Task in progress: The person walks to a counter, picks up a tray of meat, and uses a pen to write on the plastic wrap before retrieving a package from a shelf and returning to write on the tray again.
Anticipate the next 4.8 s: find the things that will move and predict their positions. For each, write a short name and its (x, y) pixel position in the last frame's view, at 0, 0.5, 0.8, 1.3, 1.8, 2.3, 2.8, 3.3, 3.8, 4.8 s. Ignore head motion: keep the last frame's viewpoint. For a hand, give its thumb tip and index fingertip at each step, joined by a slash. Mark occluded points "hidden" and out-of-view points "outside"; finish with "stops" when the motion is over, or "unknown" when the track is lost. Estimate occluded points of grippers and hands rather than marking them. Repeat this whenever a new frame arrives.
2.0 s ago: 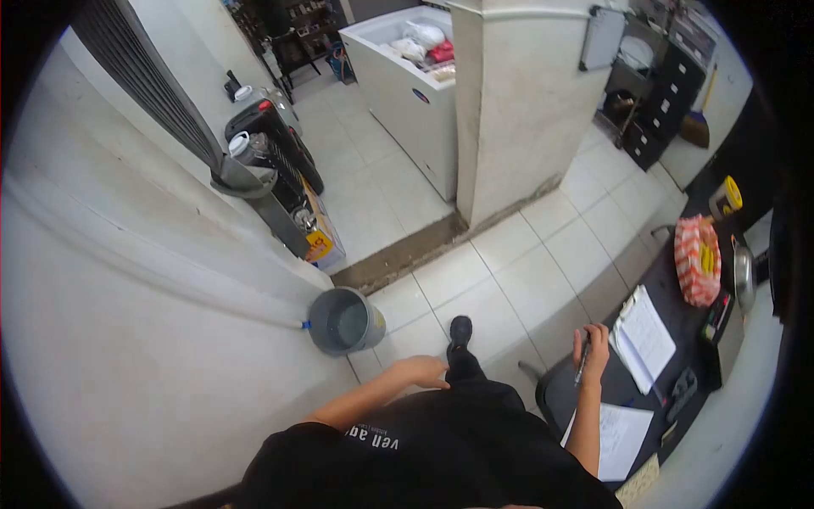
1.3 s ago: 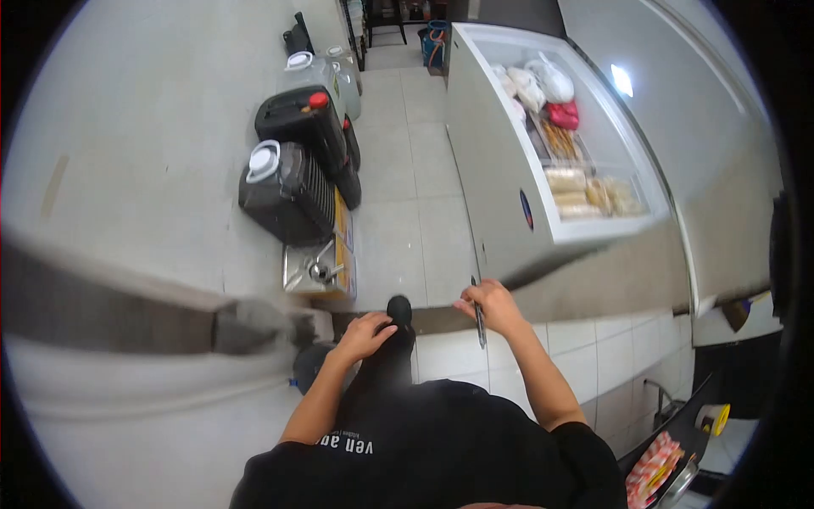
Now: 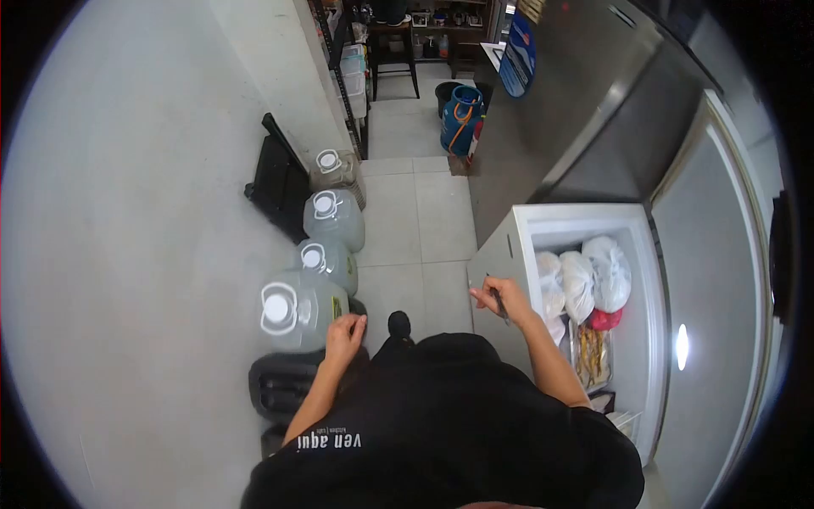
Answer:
black pen: (497, 300) (487, 148) (459, 67) (460, 41) (476, 32) (473, 21) (471, 14) (484, 11) (491, 13) (513, 36)
left hand: (363, 316)/(360, 321) (407, 125)/(404, 124) (390, 74)/(388, 68) (402, 26)/(401, 28) (437, 17)/(432, 16) (423, 13)/(418, 13) (437, 4)/(436, 8) (467, 16)/(467, 17) (485, 12)/(484, 12) (529, 33)/(531, 34)
right hand: (471, 292)/(488, 299) (467, 137)/(478, 145) (444, 61)/(455, 63) (451, 38)/(458, 40) (471, 28)/(479, 32) (467, 32)/(472, 37) (465, 10)/(472, 15) (481, 6)/(484, 12) (492, 11)/(494, 15) (513, 37)/(520, 37)

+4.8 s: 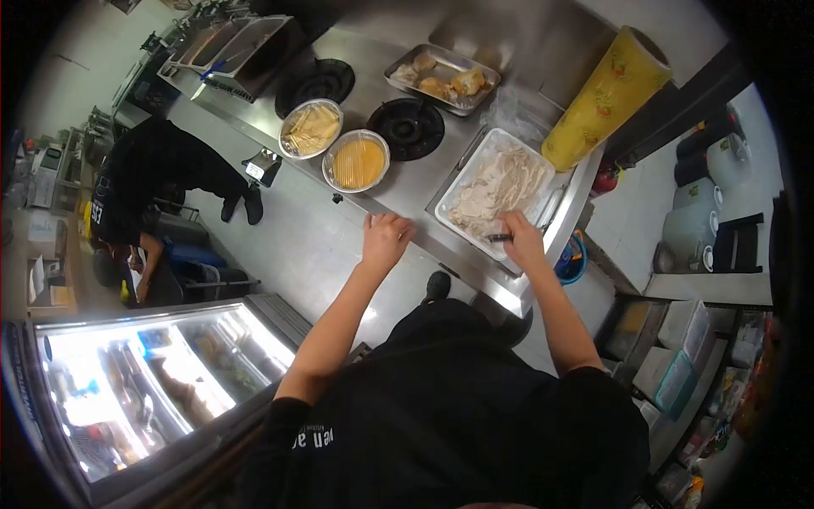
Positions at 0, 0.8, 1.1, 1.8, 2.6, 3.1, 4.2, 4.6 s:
black pen: (504, 237) (530, 266) (471, 231) (488, 190) (492, 192) (475, 202) (522, 256) (545, 288)
plastic-wrapped tray of sliced meat: (496, 190) (497, 193) (498, 187) (494, 191) (495, 190) (499, 190) (499, 193) (499, 222)
left hand: (411, 227)/(410, 222) (448, 198)/(445, 197) (457, 196)/(451, 193) (443, 190)/(442, 186) (449, 190)/(447, 190) (454, 196)/(454, 184) (458, 178)/(457, 182) (460, 219)/(453, 228)
right hand: (509, 232)/(503, 214) (535, 250)/(537, 248) (474, 229)/(480, 217) (484, 190)/(485, 183) (492, 198)/(489, 186) (478, 205)/(476, 195) (511, 254)/(505, 256) (536, 277)/(535, 277)

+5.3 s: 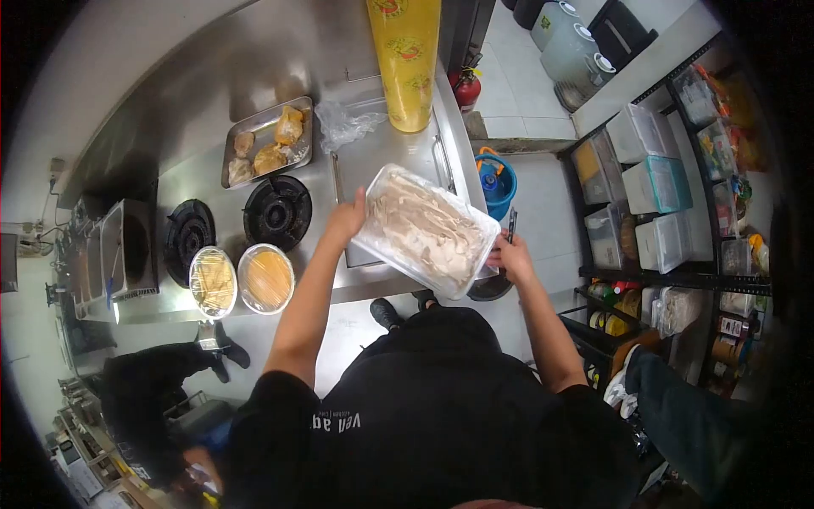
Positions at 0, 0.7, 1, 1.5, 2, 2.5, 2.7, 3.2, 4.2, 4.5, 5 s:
black pen: (511, 228) (515, 273) (515, 296) (526, 353) (513, 332) (495, 228) (484, 205) (417, 170) (392, 283) (387, 273) (375, 245)
plastic-wrapped tray of sliced meat: (424, 230) (405, 241) (407, 235) (407, 235) (407, 235) (407, 238) (409, 230) (390, 247) (378, 221) (376, 227) (376, 232)
left hand: (363, 185)/(353, 209) (334, 254)/(353, 258) (339, 239)/(328, 233) (344, 257)/(329, 251) (334, 262)/(339, 259) (332, 241)/(345, 244) (348, 242)/(352, 235) (366, 307)/(361, 303) (368, 283)/(366, 279) (361, 277)/(356, 272) (359, 274)/(354, 276)
right hand: (496, 231)/(494, 228) (482, 198)/(481, 207) (509, 293)/(505, 292) (527, 367)/(524, 358) (519, 347)/(512, 336) (485, 232)/(485, 241) (474, 212)/(474, 221) (420, 181)/(426, 182) (401, 273)/(386, 272) (387, 273)/(380, 268) (372, 255)/(373, 247)

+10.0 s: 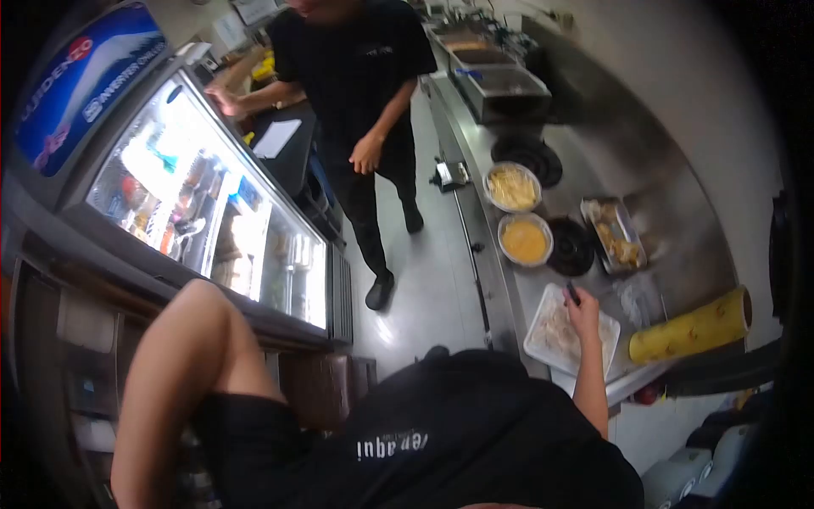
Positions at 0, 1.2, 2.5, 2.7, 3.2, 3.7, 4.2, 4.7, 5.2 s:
black pen: hidden (567, 333) (563, 335) (565, 333) (562, 336) (554, 339) (513, 336) (405, 316) (356, 337)

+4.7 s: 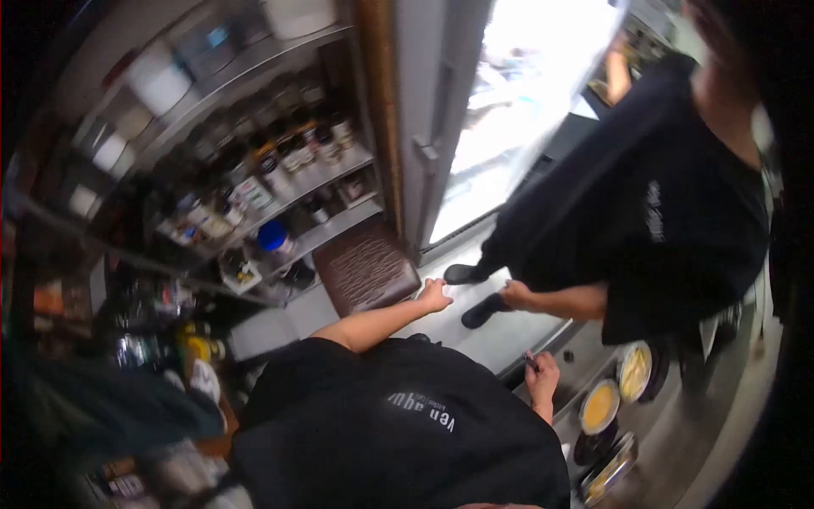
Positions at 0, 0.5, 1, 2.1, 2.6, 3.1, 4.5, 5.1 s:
black pen: (532, 364) (489, 325) (456, 330) (475, 327) (473, 324) (472, 334) stops
left hand: (451, 299)/(442, 280) (344, 317)/(323, 315) (304, 371)/(280, 376) (321, 337)/(317, 340) (331, 337)/(329, 338) (336, 337)/(334, 339) (363, 340)/(361, 341) (365, 338)/(364, 340)
right hand: (528, 353)/(535, 362) (480, 318)/(492, 321) (451, 325)/(464, 325) (470, 324)/(480, 325) (474, 321)/(472, 317) (473, 334)/(477, 331) stops

